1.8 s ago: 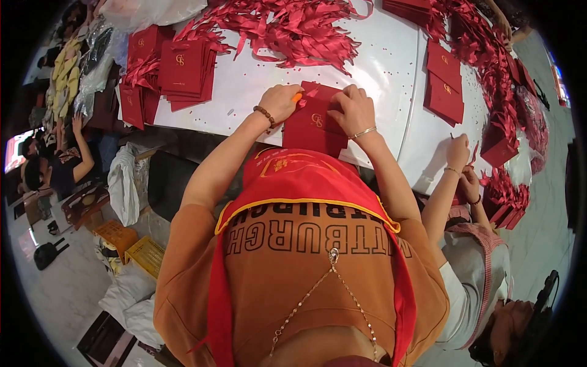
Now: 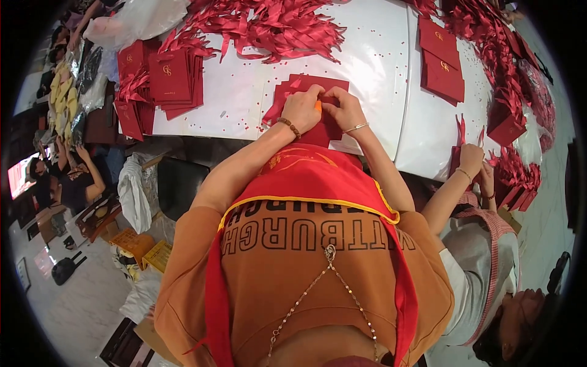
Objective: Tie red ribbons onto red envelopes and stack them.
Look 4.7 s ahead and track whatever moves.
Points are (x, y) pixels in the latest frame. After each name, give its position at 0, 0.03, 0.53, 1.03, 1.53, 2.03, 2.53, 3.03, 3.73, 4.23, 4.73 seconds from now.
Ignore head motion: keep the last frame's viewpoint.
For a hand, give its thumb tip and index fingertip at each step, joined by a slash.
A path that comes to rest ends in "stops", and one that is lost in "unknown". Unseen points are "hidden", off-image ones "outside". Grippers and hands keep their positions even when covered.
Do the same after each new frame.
red paper gift bag with gold logo: (310, 121) (310, 121) (301, 124) (300, 125) (301, 125) (298, 122) (293, 117) (303, 118) (305, 112) (305, 115) (310, 118)
red satin ribbon: (275, 110) (275, 110) (295, 111) (288, 115) (298, 115) (286, 112) (297, 81) (348, 75) (336, 73) (338, 72) (341, 76)
red satin ribbon: hidden hidden hidden hidden hidden hidden hidden (242, 50) (239, 41) (247, 80) (246, 77)
left hand: (316, 100)/(319, 89) (316, 100)/(319, 89) (312, 96)/(303, 95) (315, 94)/(311, 94) (318, 93)/(314, 93) (314, 67)/(304, 80) (297, 36)/(297, 47) (310, 91)/(320, 84) (259, 65)/(258, 63) (262, 119)/(264, 115) (282, 96)/(286, 96)
right hand: (325, 105)/(327, 95) (324, 106)/(327, 96) (323, 107)/(322, 97) (321, 108)/(320, 99) (323, 109)/(324, 100) (319, 111)/(320, 102) (319, 115)/(318, 106) (331, 99)/(329, 86) (327, 88)/(328, 84) (300, 94)/(297, 84) (301, 95)/(297, 83)

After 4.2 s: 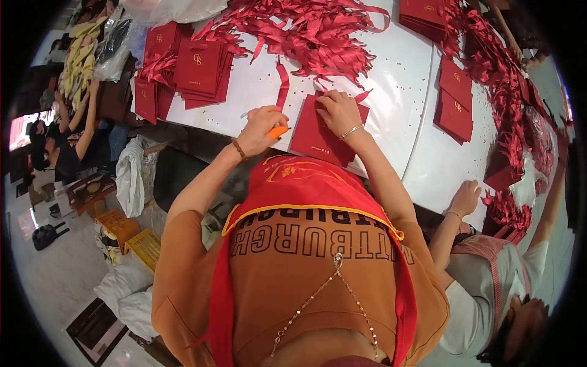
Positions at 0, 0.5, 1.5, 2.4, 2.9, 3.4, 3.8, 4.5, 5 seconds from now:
red satin ribbon: (283, 87) (280, 84) (278, 79) (277, 78) (278, 73) (282, 108) (282, 97) (316, 92) (320, 87)
left hand: (282, 127)/(285, 124) (305, 109)/(308, 110) (304, 107)/(305, 107) (314, 104)/(316, 101) (310, 104)/(307, 100) (308, 105)/(304, 105) (308, 63)/(307, 66) (319, 103)/(314, 99) (324, 100)/(324, 97)
right hand: (321, 110)/(321, 100) (322, 112)/(320, 99) (319, 108)/(320, 101) (320, 113)/(316, 104) (313, 113)/(314, 103) (313, 114)/(316, 108) (314, 112)/(318, 107) (324, 114)/(329, 103) (343, 122)/(347, 115)

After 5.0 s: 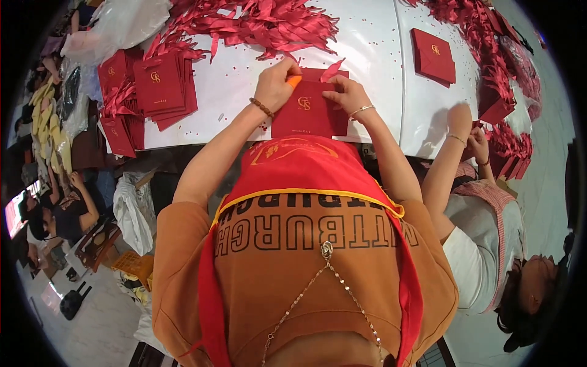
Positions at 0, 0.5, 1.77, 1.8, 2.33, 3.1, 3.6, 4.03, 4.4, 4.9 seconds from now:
red paper gift bag with gold logo: (303, 109) (310, 111) (309, 112) (311, 114) (316, 115) (303, 113) stops
red satin ribbon: (332, 70) (332, 70) (333, 71) (336, 73) (331, 75) (324, 79) (322, 78) (324, 75) (322, 77) (323, 70)
red satin ribbon: (293, 64) (273, 85) (278, 87) (282, 89) (285, 91) (290, 106) (285, 91) (291, 94) (292, 107) (292, 108)
left hand: (299, 78)/(298, 74) (315, 91)/(313, 89) (317, 90)/(317, 84) (318, 92)/(318, 85) (326, 88)/(326, 79) (315, 88)/(314, 87) (296, 51)/(293, 55) (285, 99)/(281, 86) (294, 67)/(288, 63) (322, 72)/(318, 71)

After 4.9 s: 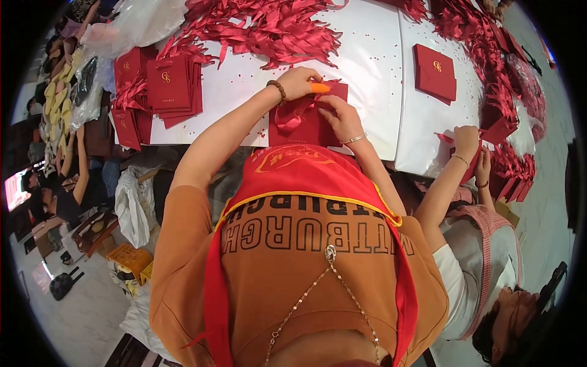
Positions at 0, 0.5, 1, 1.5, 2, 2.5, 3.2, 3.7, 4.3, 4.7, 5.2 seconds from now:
red paper gift bag with gold logo: (299, 121) (298, 120) (298, 120) (298, 120) (297, 113) (288, 105) (169, 71) stops
red paper gift bag with gold logo: (334, 91) (334, 91) (334, 91) (334, 91) (334, 91) (334, 91) (334, 91) (334, 91) (334, 91) (334, 91) (304, 116)
red satin ribbon: (323, 83) (319, 92) (319, 89) (319, 88) (297, 69) (307, 59) hidden hidden hidden hidden hidden
red satin ribbon: (290, 117) (289, 120) (289, 119) (288, 118) (305, 92) (290, 61) hidden hidden hidden hidden hidden
red satin ribbon: hidden hidden hidden hidden hidden hidden hidden hidden (265, 75) (259, 91) (240, 80)
left hand: (322, 84)/(319, 83) (316, 79)/(314, 88) (310, 82)/(318, 77) (324, 82)/(319, 83) (278, 32)/(277, 33) (276, 87)/(265, 77) (163, 67)/(158, 62) (224, 36)/(219, 29) (238, 85)/(240, 81) (242, 90)/(239, 89) (238, 41)/(238, 41)
right hand: (322, 111)/(321, 99) (320, 112)/(321, 100) (320, 110)/(321, 99) (317, 110)/(323, 88) (318, 109)/(335, 81) (308, 80)/(313, 73) (343, 87)/(343, 81) (317, 104)/(321, 88) (314, 105)/(318, 89) (310, 104)/(317, 93) (306, 101)/(313, 96)

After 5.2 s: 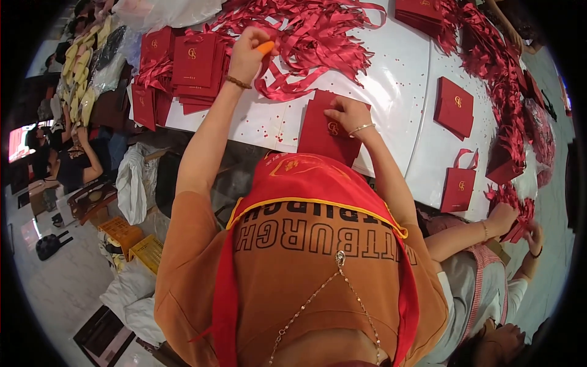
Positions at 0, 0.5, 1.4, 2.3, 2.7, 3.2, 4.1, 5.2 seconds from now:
red paper gift bag with gold logo: (329, 132) (334, 134) (337, 137) (338, 139) (338, 139) (338, 140) stops
red satin ribbon: (268, 81) (276, 99) (277, 100) (278, 99) (278, 99) (278, 99) (302, 121) (296, 118)
left hand: (273, 42)/(272, 42) (317, 111)/(317, 107) (323, 114)/(319, 117) (323, 109)/(319, 112) (321, 110)/(317, 109) (325, 113)/(319, 110) (332, 100)/(329, 100) (295, 98)/(305, 83)

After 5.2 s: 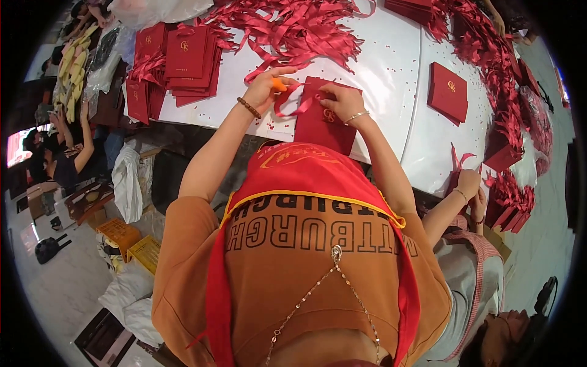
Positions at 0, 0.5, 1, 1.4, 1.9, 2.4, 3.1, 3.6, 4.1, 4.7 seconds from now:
left hand: (285, 86)/(295, 72) (309, 113)/(316, 104) (310, 116)/(317, 109) (334, 105)/(336, 101) stops
right hand: (323, 101)/(322, 91) (323, 99)/(325, 88) (339, 109)/(341, 95) (344, 114)/(351, 103) (342, 111)/(346, 101) (342, 111)/(346, 102) (343, 111)/(345, 104) (344, 109)/(345, 101) (344, 112)/(343, 104) (344, 114)/(343, 104)

